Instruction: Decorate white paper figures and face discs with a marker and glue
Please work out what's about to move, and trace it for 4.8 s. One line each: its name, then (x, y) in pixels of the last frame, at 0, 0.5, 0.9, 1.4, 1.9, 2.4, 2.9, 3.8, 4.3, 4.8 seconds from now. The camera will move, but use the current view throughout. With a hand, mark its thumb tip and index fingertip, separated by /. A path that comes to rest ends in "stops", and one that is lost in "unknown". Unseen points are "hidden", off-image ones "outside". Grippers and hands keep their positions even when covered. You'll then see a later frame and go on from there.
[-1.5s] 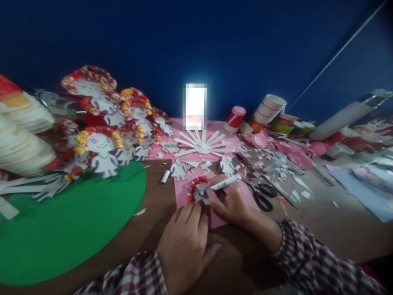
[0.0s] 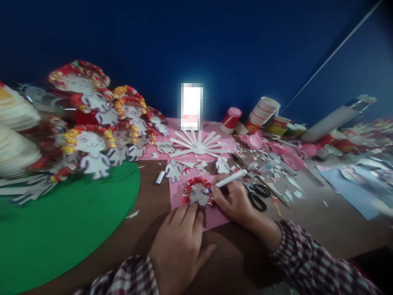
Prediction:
white marker pen: (228, 179) (228, 180) (226, 181) (229, 179) (228, 180) (230, 179) (233, 181) (221, 188) (224, 187) (219, 190)
right hand: (214, 187)/(213, 188) (213, 187)/(212, 189) (212, 189)/(212, 190) (214, 187)/(213, 189) (214, 187)/(213, 189) (214, 186)/(215, 189) (215, 187)/(215, 188) (207, 192)/(204, 190) (209, 192)/(207, 190) (205, 195)/(202, 189)

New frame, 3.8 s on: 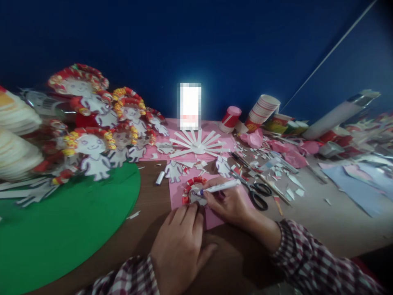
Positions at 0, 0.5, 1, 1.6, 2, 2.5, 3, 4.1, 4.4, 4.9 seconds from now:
white marker pen: (220, 188) (224, 186) (219, 190) (227, 185) (230, 189) (226, 190) (232, 187) (223, 187) stops
right hand: (207, 192)/(203, 190) (209, 192)/(207, 189) (205, 194)/(202, 189) (210, 190)/(208, 189) (215, 194)/(213, 195) (212, 195)/(210, 194) (216, 191)/(214, 189) (210, 193)/(207, 193) stops

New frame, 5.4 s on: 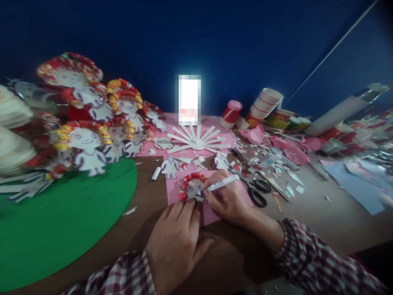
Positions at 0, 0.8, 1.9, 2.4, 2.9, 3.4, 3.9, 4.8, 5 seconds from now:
white marker pen: (221, 184) (224, 181) (251, 172) (250, 198) (277, 211) (290, 189) hidden hidden hidden
left hand: (210, 236)/(201, 208) (209, 236)/(201, 209) (188, 189)/(187, 180) (179, 185)/(182, 179) (179, 186)/(180, 179) (180, 187)/(180, 178) stops
right hand: (208, 190)/(205, 190) (210, 187)/(207, 187) (225, 172)/(221, 171) (233, 179)/(222, 164) (257, 187)/(239, 174) (269, 193)/(264, 181) (265, 176)/(258, 173) (262, 175)/(258, 174) (243, 177)/(243, 177)

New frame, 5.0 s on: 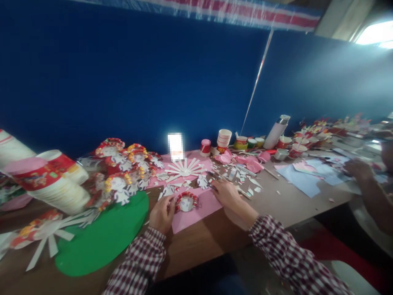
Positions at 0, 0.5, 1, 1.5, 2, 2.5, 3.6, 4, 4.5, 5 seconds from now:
red and white paper body figure: (202, 180) (202, 180) (202, 178) (205, 180) (212, 207) (213, 211) (212, 214) (212, 214) (213, 215) (213, 217)
left hand: (175, 200)/(175, 197) (174, 201)/(175, 197) (175, 201)/(175, 197) (175, 201)/(176, 198) (174, 201)/(175, 197) (174, 201)/(175, 197) (210, 239)/(211, 224) (210, 241)/(211, 228) (212, 241)/(212, 225) (215, 244)/(214, 224)
right hand: (213, 188)/(214, 188) (199, 187)/(203, 183) (201, 182)/(203, 182) (211, 180)/(209, 181) (216, 205)/(216, 206) (220, 211)/(217, 210) (221, 214)/(218, 213) stops

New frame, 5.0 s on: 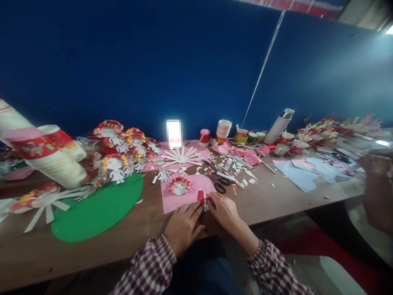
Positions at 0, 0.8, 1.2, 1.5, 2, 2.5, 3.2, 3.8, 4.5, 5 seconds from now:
paper face disc with red curled hair: (179, 187) (179, 187) (179, 187) (179, 187) (179, 187) (179, 187) (179, 187) (181, 186) (177, 186) (173, 192)
small white and blue glue bottle: (228, 164) (228, 163) (225, 166) (208, 197) (201, 213) (200, 216) (215, 206) (224, 219) (219, 221) (220, 222)
left hand: (203, 225)/(204, 207) (200, 223)/(203, 207) (196, 218)/(201, 208) (197, 214)/(198, 203) (196, 224)/(203, 230) (198, 228)/(199, 241) (185, 218)/(185, 210) (176, 184)/(177, 177) (172, 185)/(178, 181) (162, 186)/(173, 185)
right hand: (210, 200)/(209, 201) (228, 165)/(233, 162) (224, 170)/(226, 165) (209, 197)/(209, 189) (202, 217)/(198, 207) (199, 223)/(196, 218) (215, 208)/(211, 198) (225, 219)/(220, 208) (219, 222)/(214, 211) (220, 222)/(215, 211)

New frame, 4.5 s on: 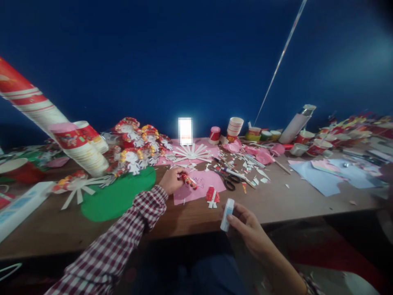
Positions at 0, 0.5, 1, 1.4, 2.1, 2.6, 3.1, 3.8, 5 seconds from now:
small white and blue glue bottle: (227, 215) (228, 216) (223, 215) (227, 217) (224, 214) (211, 197) (200, 175) (193, 182) (196, 178)
left hand: (183, 179)/(188, 175) (173, 179)/(184, 179) (183, 195)/(192, 186) (187, 188)/(188, 182) (190, 186)/(195, 180) (188, 197)/(193, 189) (185, 192)/(189, 189) stops
right hand: (227, 215)/(222, 205) (228, 216)/(223, 205) (224, 216)/(218, 205) (227, 217)/(222, 206) (225, 214)/(220, 204) (213, 194)/(210, 193) (194, 178)/(197, 178) (189, 186)/(192, 186) (192, 181)/(195, 182)

